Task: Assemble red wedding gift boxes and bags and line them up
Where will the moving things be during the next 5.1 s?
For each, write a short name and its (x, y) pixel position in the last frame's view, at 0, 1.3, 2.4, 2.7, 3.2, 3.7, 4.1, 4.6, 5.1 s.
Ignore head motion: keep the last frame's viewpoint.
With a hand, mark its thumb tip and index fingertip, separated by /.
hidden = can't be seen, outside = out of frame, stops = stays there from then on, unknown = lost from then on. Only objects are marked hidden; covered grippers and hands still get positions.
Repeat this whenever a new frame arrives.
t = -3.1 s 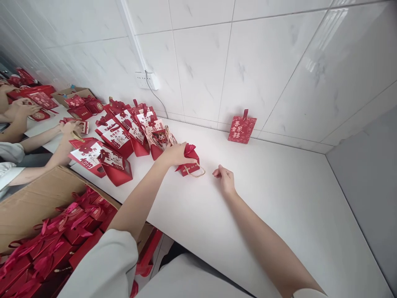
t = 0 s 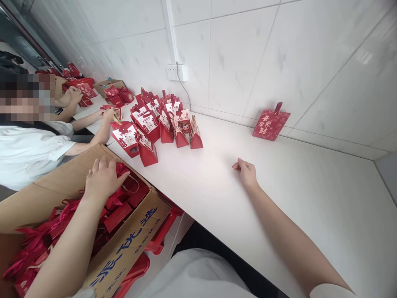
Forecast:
red gift box with bow and beaded handle: (128, 182) (127, 173) stops
red floral gift box with ribbon loop: (270, 124) (264, 122) (247, 156) (249, 155) (249, 154) stops
left hand: (132, 171)/(118, 158) (210, 152)/(212, 151) (255, 148)/(249, 145) (257, 144)/(249, 145) (255, 139)/(249, 145) (256, 139)/(251, 140) (260, 134)/(249, 141) (258, 136)/(245, 144) (259, 136)/(244, 143)
right hand: (238, 158)/(234, 168) (272, 111)/(273, 113) (270, 146)/(256, 145) (267, 143)/(254, 140) (265, 144)/(259, 145) (265, 139)/(261, 139) (261, 140)/(259, 138) (259, 142)/(259, 142) (260, 142)/(263, 143)

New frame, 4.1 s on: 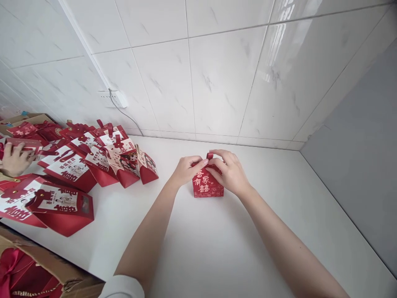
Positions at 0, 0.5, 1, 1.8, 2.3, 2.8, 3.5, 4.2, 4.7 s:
left hand: (207, 162)/(201, 171) (206, 164)/(197, 175) (207, 164)/(196, 175) (206, 169)/(206, 172) (205, 168)/(207, 171) (204, 169)/(206, 169) (203, 168)/(206, 170) (210, 171)/(206, 174) (209, 173)/(199, 179)
right hand: (211, 167)/(208, 166) (209, 170)/(210, 169) (210, 170)/(213, 170) (214, 168)/(214, 172) (216, 168)/(213, 170) (214, 168)/(212, 171) (216, 168)/(214, 171) (211, 164)/(212, 170) (212, 170)/(209, 170)

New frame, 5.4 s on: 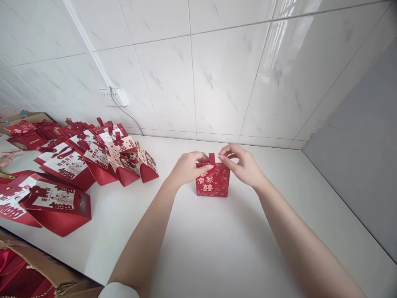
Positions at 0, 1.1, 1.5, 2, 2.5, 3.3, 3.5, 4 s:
left hand: (211, 165)/(210, 166) (209, 158)/(200, 167) (209, 158)/(200, 167) (209, 158)/(201, 168) (208, 166)/(208, 168) (214, 173)/(212, 172) stops
right hand: (222, 157)/(220, 158) (216, 166)/(214, 166) (217, 163)/(211, 167) (218, 164)/(209, 168) (216, 166)/(217, 168) (216, 167)/(216, 163) (216, 163)/(217, 166) (219, 160)/(218, 160)

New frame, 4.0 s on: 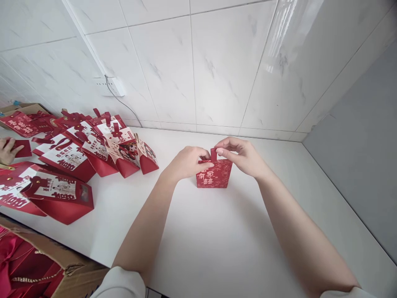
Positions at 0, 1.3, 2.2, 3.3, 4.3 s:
red floral gift box with ribbon loop: (214, 173) (201, 180) (207, 170) (208, 170) (204, 157)
left hand: (212, 164)/(210, 165) (192, 164)/(198, 167) (206, 160)/(207, 160) (197, 161)/(187, 165) (192, 161)/(194, 168)
right hand: (219, 151)/(217, 151) (217, 169)/(209, 170) (216, 154)/(205, 154) (221, 163)/(218, 165) (215, 162)/(212, 165)

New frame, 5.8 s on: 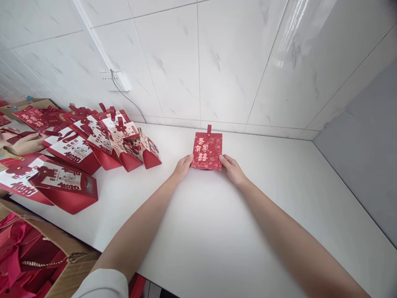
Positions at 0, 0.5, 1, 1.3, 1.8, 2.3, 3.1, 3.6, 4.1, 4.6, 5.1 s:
left hand: (193, 154)/(200, 158) (209, 170)/(201, 159) (207, 169)/(204, 158) (206, 167)/(204, 159) (210, 166)/(207, 170) (209, 166)/(205, 171) (204, 161)/(196, 149) (210, 171)/(191, 144) unknown
right hand: (220, 156)/(219, 164) (224, 152)/(217, 157) (226, 152)/(217, 157) (227, 152)/(218, 157) (226, 154)/(220, 156) (226, 156)/(222, 156) (224, 155)/(219, 160) (224, 157)/(225, 155) (213, 168)/(217, 173) (223, 157)/(222, 158) (216, 161)/(215, 166)

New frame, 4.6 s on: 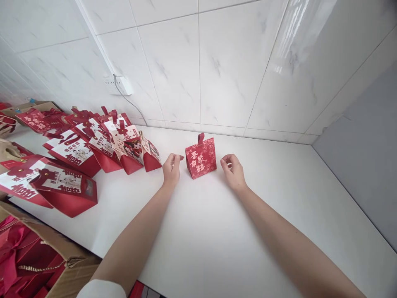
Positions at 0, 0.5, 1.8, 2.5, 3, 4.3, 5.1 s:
red floral gift box with ribbon loop: (201, 158) (201, 157) (194, 161) (203, 154) (201, 160) (203, 178) (204, 178)
left hand: (180, 156)/(183, 158) (196, 169)/(195, 161) (187, 164)/(186, 158) (194, 160)/(197, 163) (189, 159)/(191, 154) (202, 165)/(201, 165) (203, 167)/(202, 164)
right hand: (223, 160)/(223, 161) (216, 164)/(216, 169) (204, 171)/(205, 161) (216, 159)/(218, 165) (218, 160)/(217, 154) (208, 164)/(208, 164) (211, 163)/(208, 159)

